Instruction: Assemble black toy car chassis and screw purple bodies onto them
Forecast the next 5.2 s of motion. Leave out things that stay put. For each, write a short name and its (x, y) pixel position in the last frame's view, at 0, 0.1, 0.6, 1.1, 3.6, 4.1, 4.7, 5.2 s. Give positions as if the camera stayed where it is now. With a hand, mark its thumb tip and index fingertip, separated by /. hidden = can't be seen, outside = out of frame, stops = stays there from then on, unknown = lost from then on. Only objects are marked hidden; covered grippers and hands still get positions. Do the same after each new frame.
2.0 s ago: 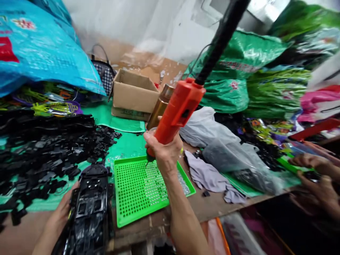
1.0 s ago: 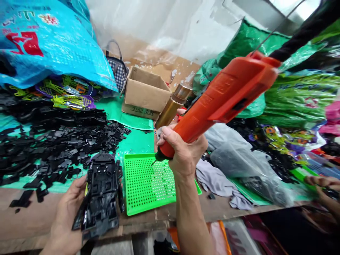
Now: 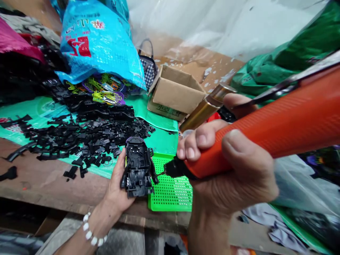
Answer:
orange electric screwdriver: (266, 131) (253, 127) (236, 124) (237, 122) (246, 127) (246, 127) (252, 125) (237, 145)
left hand: (129, 152)/(141, 150) (128, 151)/(141, 151) (127, 149)/(138, 145) (128, 150)/(138, 151) (125, 161)/(132, 157) (125, 161)/(132, 158) (128, 158)/(136, 154) (128, 156)/(136, 153)
right hand: (220, 133)/(235, 121) (199, 132)/(218, 110) (179, 134)/(203, 111) (176, 139)/(199, 111) (194, 139)/(203, 137) (196, 139)/(208, 130) (195, 136)/(212, 126) (196, 138)/(208, 145)

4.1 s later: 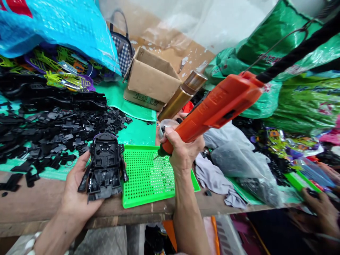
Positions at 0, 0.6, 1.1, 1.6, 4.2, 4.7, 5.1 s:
orange electric screwdriver: (211, 112) (217, 109) hidden hidden (219, 118) (219, 115) (211, 113)
toy car with black chassis and purple body: (105, 167) (107, 164) (109, 164) (112, 164) hidden hidden (105, 166)
left hand: (93, 158)/(99, 154) (96, 154)/(105, 149) (96, 152)/(106, 148) (95, 156)/(102, 149) unknown

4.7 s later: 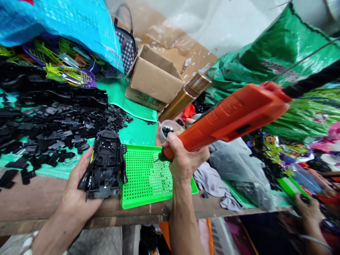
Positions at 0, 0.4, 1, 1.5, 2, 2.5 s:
orange electric screwdriver: (226, 119) (218, 117) hidden (155, 105) hidden hidden

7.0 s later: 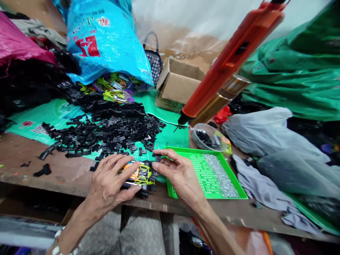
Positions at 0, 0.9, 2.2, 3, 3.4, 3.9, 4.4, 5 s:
orange electric screwdriver: (228, 60) (228, 60) (202, 50) (292, 116) (280, 116) (285, 118) (301, 107) (287, 124)
toy car with black chassis and purple body: (130, 174) (131, 175) (147, 171) stops
small black plastic spoiler: (158, 170) (159, 175) (169, 172) stops
left hand: (136, 179)/(139, 163) (139, 180)/(140, 166) (140, 177)/(152, 170) (158, 180)/(162, 168) (155, 181)/(162, 168) (153, 181)/(161, 170) (156, 184)/(166, 168) (173, 173)/(174, 172)
right hand: (155, 164)/(153, 154) (149, 173)/(149, 156) (187, 73)/(198, 55) (234, 133)/(240, 126) (227, 133)/(232, 127) (228, 133)/(237, 127) (239, 123)/(248, 116) unknown

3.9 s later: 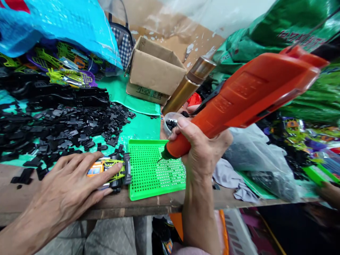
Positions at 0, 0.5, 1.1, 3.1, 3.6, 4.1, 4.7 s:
orange electric screwdriver: (236, 101) (250, 86) (234, 102) (193, 99) (224, 97) (261, 114) (246, 118)
toy car with black chassis and purple body: (95, 172) (95, 172) (77, 179) (85, 174) stops
left hand: (105, 183)/(118, 167) (110, 186)/(122, 166) (121, 172)/(122, 172) (108, 181)/(115, 168) (108, 179)/(113, 168) (103, 175)/(119, 168) (107, 177)/(119, 167)
right hand: (179, 119)/(190, 111) (185, 103)/(197, 95) unknown

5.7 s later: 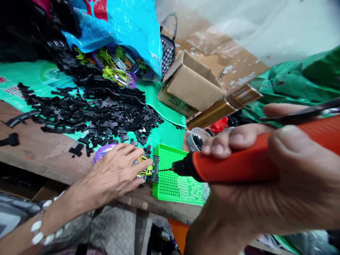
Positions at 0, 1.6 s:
orange electric screwdriver: (263, 157) (258, 138)
right hand: (273, 131)/(279, 113) (203, 134)/(218, 116)

